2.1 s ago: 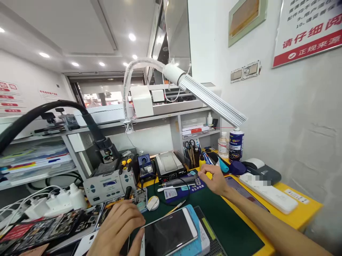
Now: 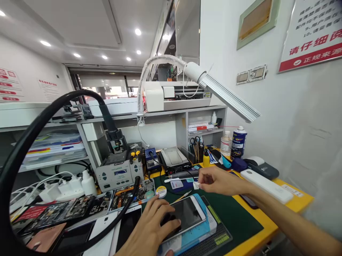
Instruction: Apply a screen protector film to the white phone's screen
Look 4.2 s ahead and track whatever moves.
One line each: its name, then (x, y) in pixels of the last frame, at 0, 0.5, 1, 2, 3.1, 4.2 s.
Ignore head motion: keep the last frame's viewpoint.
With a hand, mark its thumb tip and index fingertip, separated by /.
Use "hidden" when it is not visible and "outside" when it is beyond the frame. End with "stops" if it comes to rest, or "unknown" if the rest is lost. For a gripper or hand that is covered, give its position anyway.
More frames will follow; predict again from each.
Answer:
small white wipe: (196, 186) (195, 190) (200, 199) (195, 224) (165, 238) (202, 211)
left hand: (171, 245)/(182, 222) (163, 251)/(180, 222) (162, 247)/(180, 223) (155, 251)/(181, 226) (157, 231)/(175, 222) (154, 242)/(180, 224)
right hand: (199, 187)/(203, 187) (197, 191)/(201, 191) (204, 201)/(205, 200) (201, 222)/(203, 229) (175, 248)/(173, 243) (205, 206)/(209, 218)

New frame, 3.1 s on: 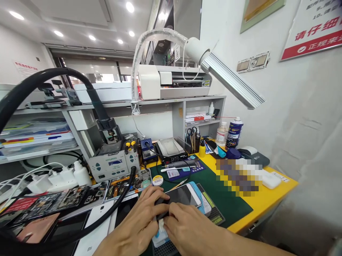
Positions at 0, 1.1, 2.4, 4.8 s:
small white wipe: (162, 223) (198, 197) hidden (196, 208)
left hand: (154, 218)/(172, 209) (151, 227)/(177, 211) (162, 215)/(175, 208) (160, 220)/(176, 210)
right hand: (171, 231)/(170, 228) (201, 193)/(204, 204) (163, 192)/(163, 196) (202, 209)/(206, 217)

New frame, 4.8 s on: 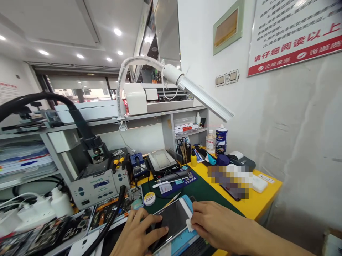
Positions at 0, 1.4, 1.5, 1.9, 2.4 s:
small white wipe: (190, 225) (193, 217) (193, 216) (188, 203) (176, 199)
left hand: (152, 247)/(169, 230) (148, 247)/(169, 230) (149, 246)/(168, 231) (153, 244)/(169, 229) (163, 241)/(170, 225)
right hand: (196, 225)/(200, 234) (197, 217)/(197, 226) (198, 215)/(198, 225) (189, 201)/(197, 212) (180, 197)/(182, 202)

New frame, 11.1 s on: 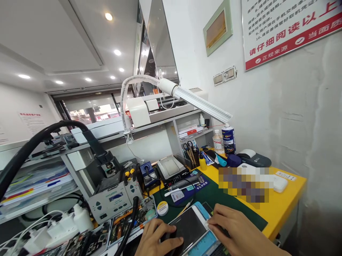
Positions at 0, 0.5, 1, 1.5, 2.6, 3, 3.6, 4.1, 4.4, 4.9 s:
small white wipe: (208, 223) (199, 213) (187, 195) (181, 188) (165, 206) stops
right hand: (210, 223)/(208, 232) (202, 210)/(205, 220) (187, 191)/(190, 197) (177, 188)/(179, 185) (180, 195)/(181, 200) (188, 200)/(188, 205) (189, 200)/(190, 206) (190, 201)/(192, 208) (191, 201)/(191, 206) (189, 202)/(190, 206)

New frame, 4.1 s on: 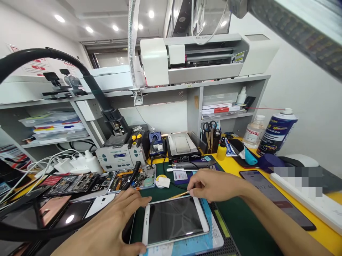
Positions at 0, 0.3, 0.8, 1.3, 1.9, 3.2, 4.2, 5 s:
clear screen protector: (175, 218) (176, 217) (175, 219) (174, 219) (170, 218) (155, 217) (168, 199) (190, 120)
left hand: (139, 246)/(148, 201) (138, 249)/(148, 200) (137, 254)/(150, 198) outside/(149, 197) outside/(150, 200) outside/(150, 197) (132, 224)/(142, 183) (122, 198)/(121, 174)
right hand: (193, 193)/(192, 200) (194, 194)/(192, 198) (192, 195)/(190, 197) (187, 196)/(188, 193) (181, 185)/(181, 184) (184, 199)/(169, 167) (178, 175)/(176, 173) (212, 134)/(212, 128)

